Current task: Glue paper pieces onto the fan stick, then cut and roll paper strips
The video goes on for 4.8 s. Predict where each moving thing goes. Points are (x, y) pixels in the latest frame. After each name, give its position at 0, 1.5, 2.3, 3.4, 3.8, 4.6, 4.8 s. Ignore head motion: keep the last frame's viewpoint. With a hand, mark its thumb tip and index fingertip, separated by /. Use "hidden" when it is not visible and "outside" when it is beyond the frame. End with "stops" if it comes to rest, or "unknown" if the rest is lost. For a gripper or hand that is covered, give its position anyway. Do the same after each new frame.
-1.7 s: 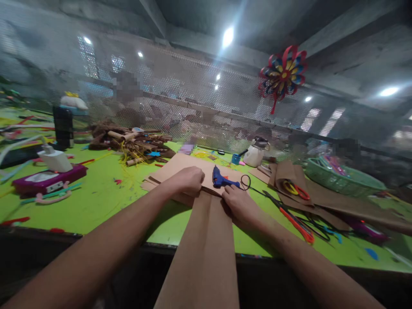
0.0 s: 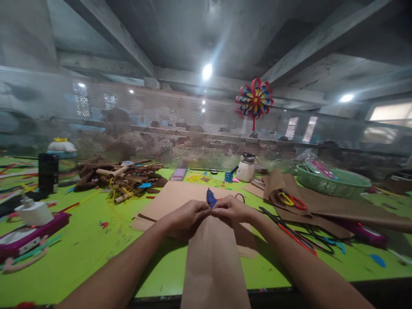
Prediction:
long brown kraft paper strip: (214, 262) (216, 265) (214, 270) (218, 266) (211, 272) (222, 291) (222, 292)
left hand: (213, 212)/(210, 221) (207, 205)/(195, 213) (208, 215)/(197, 223) (216, 212)/(222, 215) unknown
right hand: (212, 213)/(218, 220) (219, 201)/(225, 205) (212, 212)/(212, 214) (222, 203)/(220, 203) (219, 209)/(220, 209) (219, 221)/(219, 223) (220, 221)/(217, 221)

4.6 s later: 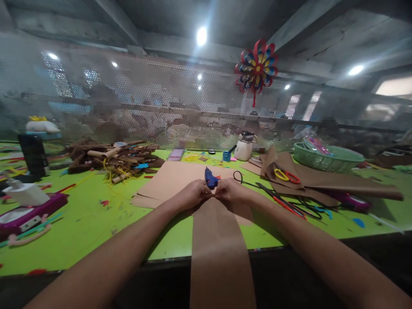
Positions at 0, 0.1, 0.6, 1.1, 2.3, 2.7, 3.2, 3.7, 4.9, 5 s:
long brown kraft paper strip: (219, 252) (219, 253) (219, 254) (219, 257) (224, 261) (227, 259) (227, 260) (232, 253) (226, 242) (227, 242)
left hand: (212, 194)/(212, 199) (212, 195)/(211, 197) (215, 195)/(213, 200) (209, 197)/(211, 200) (205, 197)/(200, 201) (203, 202)/(205, 201) (204, 190)/(202, 197) (209, 189)/(197, 197) (212, 192)/(210, 200) (212, 191)/(209, 199)
right hand: (216, 196)/(215, 198) (216, 196)/(214, 197) (221, 195)/(221, 200) (224, 197)/(224, 199) (226, 196)/(226, 198) (230, 202)/(229, 200) (227, 199)/(226, 198) (218, 191)/(219, 192) (210, 187)/(214, 191) (211, 186)/(214, 189)

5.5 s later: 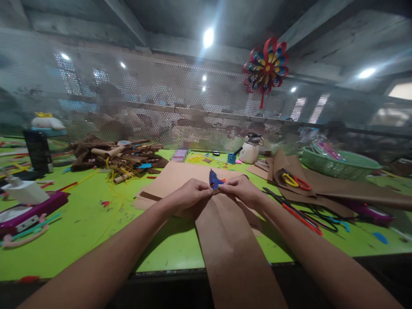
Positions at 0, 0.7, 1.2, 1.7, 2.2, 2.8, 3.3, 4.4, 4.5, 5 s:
long brown kraft paper strip: (232, 251) (233, 253) (250, 251) (251, 248) (264, 240) (226, 239) (292, 230) (221, 264) (223, 264) (225, 271)
left hand: (216, 193)/(207, 202) (218, 195)/(213, 199) (219, 194)/(214, 203) (213, 193)/(212, 201) (210, 189)/(205, 194) (214, 192)/(215, 189) (213, 202)/(213, 198) (205, 198)/(206, 201) (205, 198)/(207, 200) (203, 201)/(201, 204)
right hand: (219, 187)/(225, 196) (218, 189)/(220, 194) (226, 184)/(233, 188) (234, 177)/(236, 184) (232, 181)/(223, 173) (224, 191)/(225, 188) (211, 199)/(214, 198) (218, 198)/(216, 203) (219, 199)/(216, 202) (220, 202)/(221, 204)

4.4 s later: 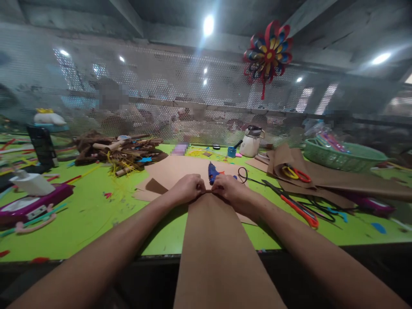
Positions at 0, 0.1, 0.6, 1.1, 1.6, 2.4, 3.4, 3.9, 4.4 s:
long brown kraft paper strip: (218, 251) (220, 251) (221, 258) (219, 261) (217, 259) (220, 258) (233, 250) (235, 247) (240, 245)
left hand: (203, 191)/(205, 193) (203, 191)/(205, 193) (201, 193)/(199, 196) (199, 193)/(198, 195) (198, 197)/(197, 199) (206, 193)/(202, 199) (216, 191)/(211, 197) stops
right hand: (216, 191)/(214, 195) (217, 191)/(214, 195) (218, 194)/(218, 196) (220, 200)/(221, 200) (226, 202)/(223, 200) (222, 189)/(218, 188) (216, 189)/(221, 191) (224, 179)/(230, 184) (221, 183)/(221, 184)

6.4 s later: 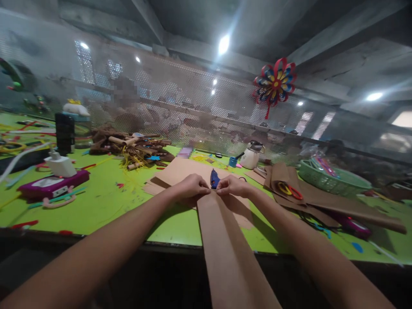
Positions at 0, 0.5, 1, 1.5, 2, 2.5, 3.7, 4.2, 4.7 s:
long brown kraft paper strip: (230, 251) (224, 258) (208, 255) (215, 253) (212, 254) (219, 256) (212, 256) stops
left hand: (213, 191)/(210, 193) (215, 197)/(214, 197) (218, 200)/(218, 190) (215, 195)/(217, 197) (216, 194)/(215, 197) (212, 193)/(209, 196) unknown
right hand: (216, 193)/(218, 194) (218, 197)/(219, 198) (224, 197)/(225, 201) (223, 199)/(222, 200) (222, 197)/(223, 201) (224, 200)/(222, 201) (227, 203)/(227, 203) (229, 206)/(229, 206) (230, 210)/(229, 207)

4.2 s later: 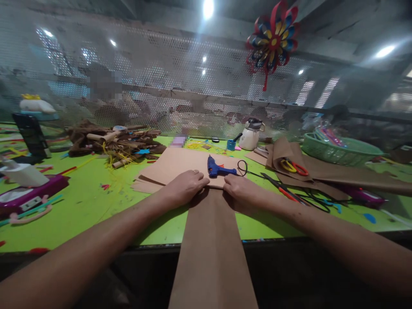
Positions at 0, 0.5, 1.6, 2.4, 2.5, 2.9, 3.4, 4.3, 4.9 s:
long brown kraft paper strip: (212, 249) (212, 248) (212, 242) (222, 234) (224, 234) (232, 230) (224, 224) (218, 222) (217, 221)
left hand: (205, 188)/(205, 187) (201, 189)/(199, 193) (216, 173)/(205, 183) (218, 177)/(219, 184) (217, 178)/(218, 185) (218, 181)/(217, 187) (215, 175)/(217, 178) (213, 172)/(216, 175) (214, 174)/(211, 183)
right hand: (228, 194)/(229, 195) (229, 199)/(228, 195) (229, 189)/(226, 192) (213, 175)/(219, 180) (214, 176)/(219, 178) (219, 175)/(220, 174) (220, 172)/(217, 172) (223, 164)/(219, 169) (218, 169)/(216, 176)

